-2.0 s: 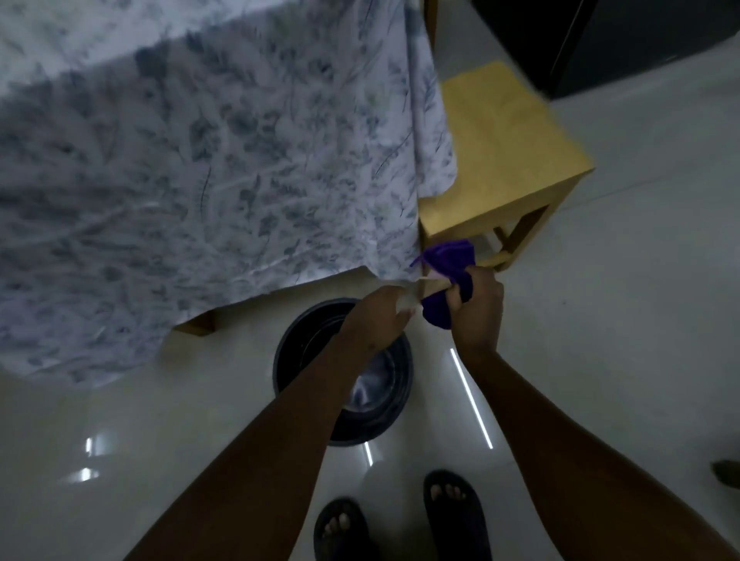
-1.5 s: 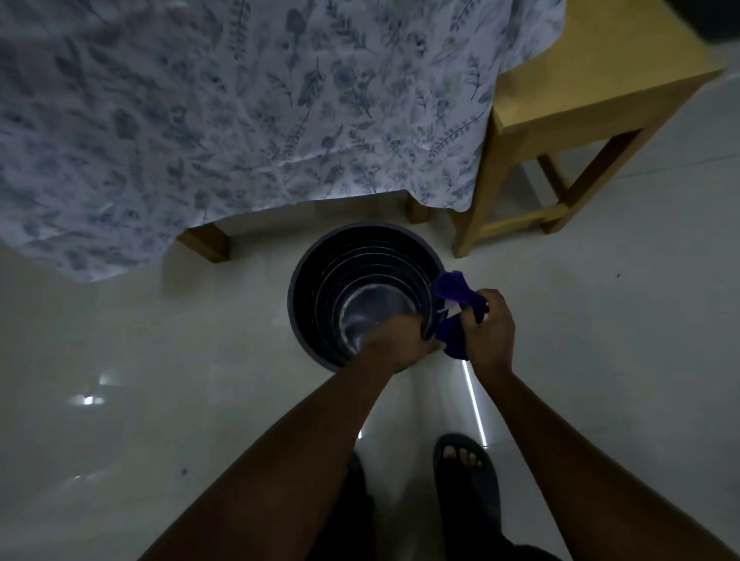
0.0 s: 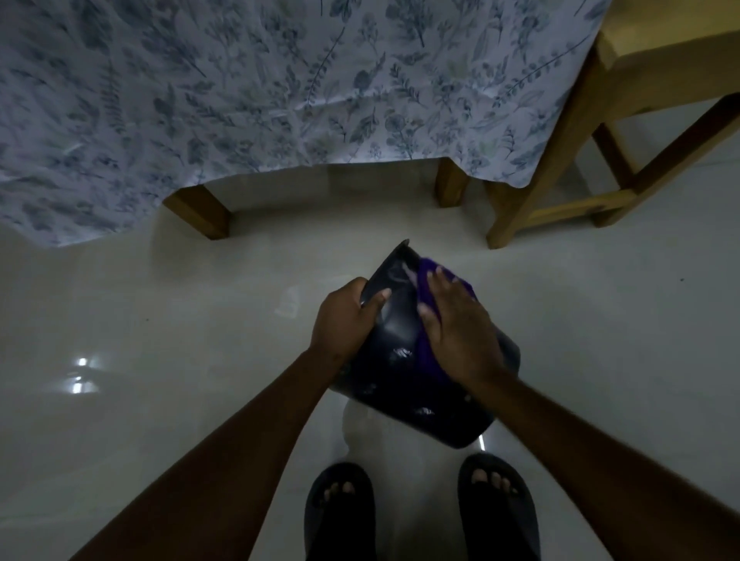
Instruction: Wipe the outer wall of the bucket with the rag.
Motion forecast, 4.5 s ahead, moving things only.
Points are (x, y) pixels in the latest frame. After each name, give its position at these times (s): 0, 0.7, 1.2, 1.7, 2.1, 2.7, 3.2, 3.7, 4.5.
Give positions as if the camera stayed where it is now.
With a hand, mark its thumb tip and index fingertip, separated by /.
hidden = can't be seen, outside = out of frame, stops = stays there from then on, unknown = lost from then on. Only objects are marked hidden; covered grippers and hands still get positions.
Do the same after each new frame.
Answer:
purple rag: (439, 310) (443, 341) (451, 304) (445, 302) (457, 310) (460, 342) (447, 343) (450, 306) (453, 311)
black plastic bucket: (414, 353) (427, 333) (422, 340) (419, 346) (424, 344) (422, 348) (424, 338) (429, 333) (432, 329)
left hand: (384, 288)/(373, 301) (397, 266)/(388, 278) (399, 263)/(393, 273) (382, 275)/(380, 284) (387, 266)/(381, 280) (390, 274)/(383, 278) (394, 263)/(388, 270) (402, 268)/(399, 263) (395, 268)/(392, 268)
right hand: (420, 305)/(431, 273) (420, 365)/(419, 323) (439, 292)/(440, 266) (433, 287)/(439, 262) (449, 295)/(456, 269) (436, 353)/(443, 313) (420, 362)/(422, 321) (434, 305)/(438, 272) (432, 323)/(435, 287)

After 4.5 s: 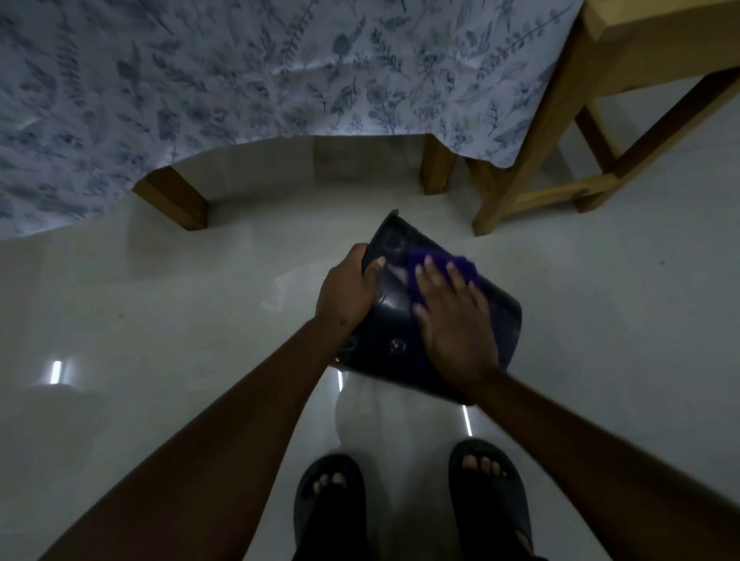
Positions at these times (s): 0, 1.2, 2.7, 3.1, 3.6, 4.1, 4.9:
purple rag: (442, 295) (439, 324) (459, 277) (455, 276) (463, 304) (449, 325) (433, 313)
black plastic bucket: (421, 315) (413, 336) (429, 314) (429, 315) (426, 315) (430, 306) (419, 326)
left hand: (381, 253)/(378, 253) (387, 257)/(377, 264) (386, 265)/(380, 271) (391, 250)/(382, 264) (393, 241)/(384, 254) (383, 251)/(380, 265) (389, 246)/(384, 260)
right hand: (420, 308)/(423, 271) (406, 334)/(416, 293) (445, 276)/(454, 245) (447, 268)/(455, 241) (435, 318)/(444, 277) (421, 346)/(424, 303) (410, 329)/(409, 289)

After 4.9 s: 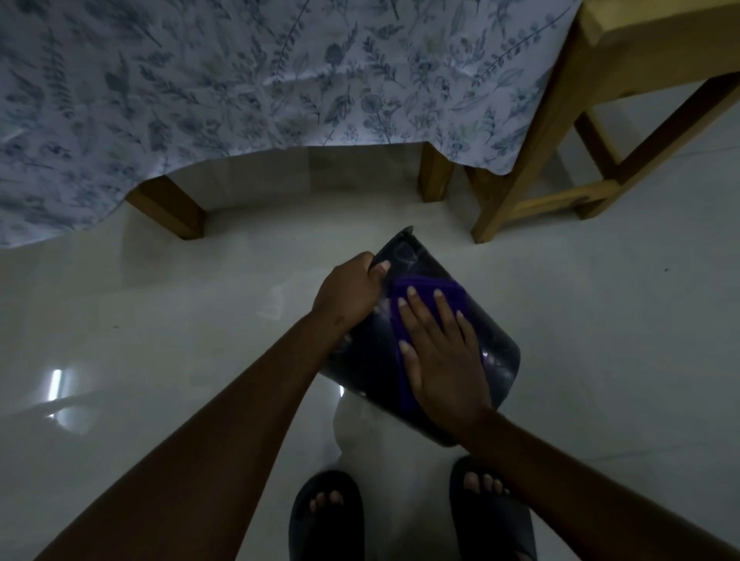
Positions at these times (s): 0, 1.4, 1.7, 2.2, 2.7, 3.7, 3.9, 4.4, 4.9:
purple rag: (430, 326) (434, 287) (431, 295) (447, 332) (442, 293) (445, 284) (446, 315) (448, 284) (454, 270)
black plastic bucket: (416, 340) (414, 339) (418, 333) (427, 320) (424, 325) (422, 330) (424, 319) stops
left hand: (384, 257)/(380, 272) (376, 258)/(371, 276) (385, 252)/(380, 270) (392, 249)/(386, 263) (393, 245)/(387, 258) (382, 262)/(378, 272) (386, 253)/(383, 263) (395, 242)/(388, 254) (403, 235)/(398, 244)
right hand: (406, 344)/(405, 302) (428, 267)/(438, 246) (404, 298)/(414, 261) (409, 352)/(421, 305) (415, 306)/(423, 267) (440, 271)/(449, 247) (409, 329)/(419, 285) (423, 283)/(434, 250) (438, 273)/(448, 243)

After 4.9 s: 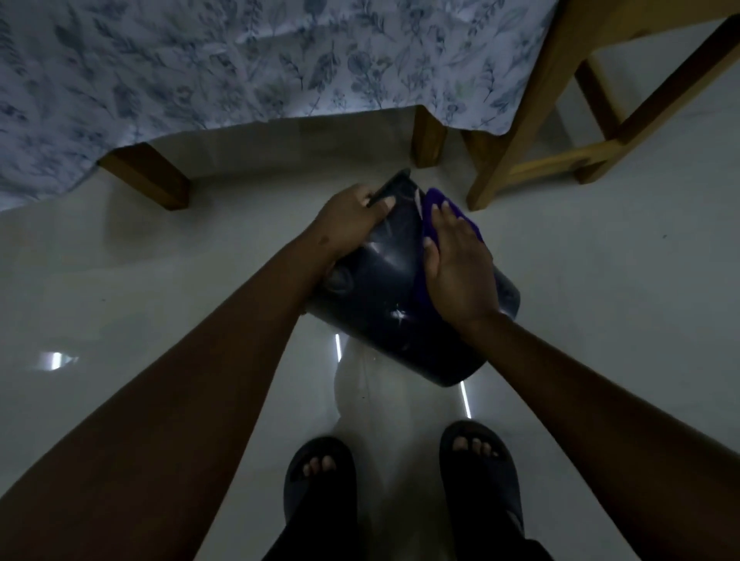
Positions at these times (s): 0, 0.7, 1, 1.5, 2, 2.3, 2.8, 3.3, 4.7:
purple rag: (444, 237) (442, 294) (450, 278) (435, 289) (438, 290) (444, 239) (460, 270) (437, 279) (431, 277)
black plastic bucket: (409, 285) (417, 280) (409, 292) (415, 283) (415, 284) (413, 283) (419, 276) (417, 293) (407, 300)
left hand: (391, 200)/(386, 210) (386, 203)/(378, 221) (379, 210)/(372, 228) (386, 202)/(378, 220) (366, 234)/(365, 243) (379, 216)/(374, 228) (384, 210)/(380, 224) (394, 208)/(387, 220) (368, 223)/(363, 242)
right hand: (428, 240)/(439, 209) (402, 314)/(415, 269) (416, 291)/(430, 249) (396, 309)/(405, 264) (398, 307)/(413, 262) (435, 233)/(451, 207) (421, 282)/(439, 242) (401, 293)/(414, 251) (396, 289)/(406, 248)

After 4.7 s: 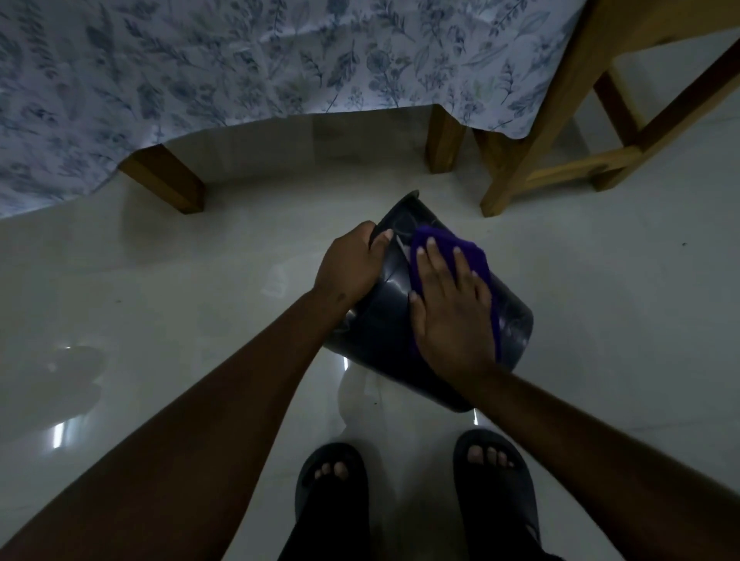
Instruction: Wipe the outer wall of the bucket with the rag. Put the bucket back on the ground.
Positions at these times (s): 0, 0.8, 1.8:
purple rag: (450, 282) (462, 294) (488, 296)
black plastic bucket: (425, 305) (416, 330) (372, 270)
left hand: (387, 227)/(381, 245) (378, 258)/(359, 283) (436, 369)/(421, 348)
right hand: (415, 294)/(425, 252) (455, 252)/(451, 250) (500, 277)/(503, 244)

